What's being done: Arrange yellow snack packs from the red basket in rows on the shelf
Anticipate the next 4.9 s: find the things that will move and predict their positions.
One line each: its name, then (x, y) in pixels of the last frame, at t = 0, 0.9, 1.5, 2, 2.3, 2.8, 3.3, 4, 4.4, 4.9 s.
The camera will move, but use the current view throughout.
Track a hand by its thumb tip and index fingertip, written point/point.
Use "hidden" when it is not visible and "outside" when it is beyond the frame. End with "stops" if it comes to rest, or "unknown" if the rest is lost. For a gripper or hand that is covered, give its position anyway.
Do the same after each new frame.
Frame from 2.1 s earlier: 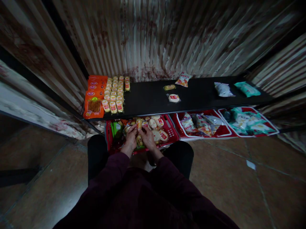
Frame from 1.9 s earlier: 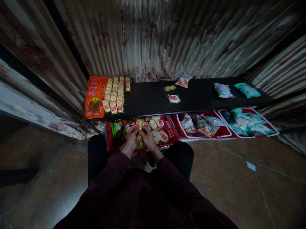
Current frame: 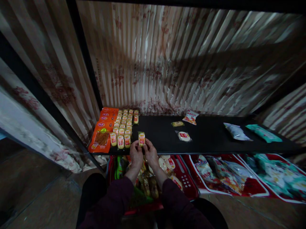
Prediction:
yellow snack pack with red label: (142, 139) (140, 131) (139, 126) (138, 123) stops
left hand: (140, 147)/(140, 142) (138, 137)/(139, 133) (138, 131)/(138, 128) (139, 127)/(138, 125) (138, 127)/(138, 125) (139, 126)/(138, 125) (139, 126)/(138, 124) (138, 126)/(137, 123) (138, 126)/(137, 123) (140, 129)/(140, 126)
right hand: (144, 144)/(144, 139) (142, 135)/(141, 131) (141, 130)/(140, 126) (139, 128)/(139, 123) (139, 128)/(138, 124) (139, 128)/(139, 123) (141, 123)/(140, 121) (140, 118)/(137, 118) (140, 118)/(137, 118) (144, 121)/(142, 120)

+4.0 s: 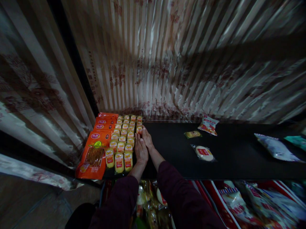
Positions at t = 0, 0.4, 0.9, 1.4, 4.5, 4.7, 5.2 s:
left hand: (141, 139)/(140, 134) (142, 140)/(139, 134) (145, 145)/(144, 139) (148, 167)/(150, 160) outside/(144, 218) outside/(145, 218) (145, 224)/(141, 218)
right hand: (144, 128)/(139, 127) (144, 128)/(140, 127) (149, 132)/(146, 130) (152, 152)/(144, 152) outside (147, 227)/(147, 227) (146, 221)/(145, 224)

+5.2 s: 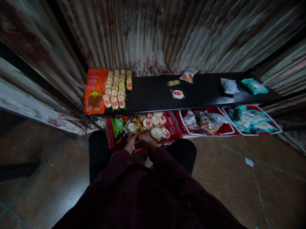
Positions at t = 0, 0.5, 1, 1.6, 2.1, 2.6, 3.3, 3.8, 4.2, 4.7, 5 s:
yellow snack pack with red label: (139, 137) (138, 135) (137, 131) (138, 129) (138, 127) (139, 124) (139, 123) (138, 124) (138, 123) (139, 118) (139, 119)

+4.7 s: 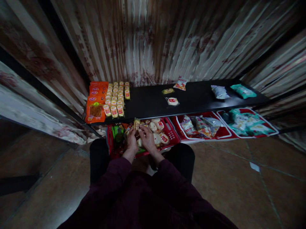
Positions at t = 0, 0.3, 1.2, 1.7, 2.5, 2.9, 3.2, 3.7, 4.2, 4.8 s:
yellow snack pack with red label: (137, 125) (137, 126) (139, 126) (139, 124) (135, 110) (134, 104) (132, 102) (131, 100) (129, 98) (129, 97)
left hand: (135, 130)/(135, 128) (135, 131)/(136, 128) (139, 132)/(137, 128) (137, 131)/(136, 127) (133, 118)/(133, 113) (132, 115)/(132, 107) (131, 111)/(132, 105) (130, 105)/(130, 102) (130, 101)/(131, 100) (130, 100)/(130, 99)
right hand: (140, 130)/(138, 126) (140, 130)/(139, 127) (140, 130)/(139, 128) (140, 127)/(139, 125) (136, 113)/(136, 112) (135, 108)/(134, 106) (134, 106)/(133, 105) (132, 104)/(133, 103) (132, 103)/(131, 100) (132, 102)/(131, 100)

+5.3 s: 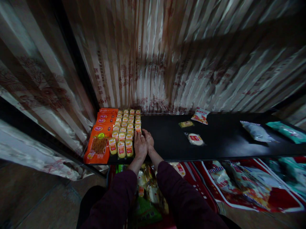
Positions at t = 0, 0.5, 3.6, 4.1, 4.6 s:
left hand: (141, 136)/(140, 132) (141, 136)/(141, 132) (147, 181)/(145, 174) (145, 185)/(144, 180) (145, 185)/(144, 184)
right hand: (142, 137)/(142, 130) (143, 137)/(141, 132) (151, 189)/(148, 177) (150, 189)/(147, 181) (149, 191)/(147, 184)

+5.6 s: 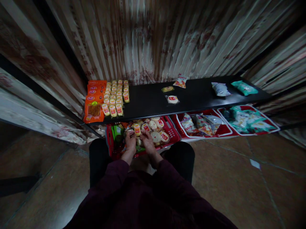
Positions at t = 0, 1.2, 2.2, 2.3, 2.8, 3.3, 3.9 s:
yellow snack pack with red label: (137, 130) (138, 122) stops
left hand: (136, 134)/(135, 132) (137, 126)/(137, 126) (136, 127)/(136, 129) (136, 127)/(136, 129) (136, 127)/(137, 128) (138, 127)/(136, 127) (139, 129)/(136, 127)
right hand: (140, 135)/(140, 132) (142, 127)/(140, 123) (145, 126)/(141, 124) (146, 126)/(141, 124) (144, 127)/(140, 124) (141, 129)/(139, 124) (141, 127)/(139, 125)

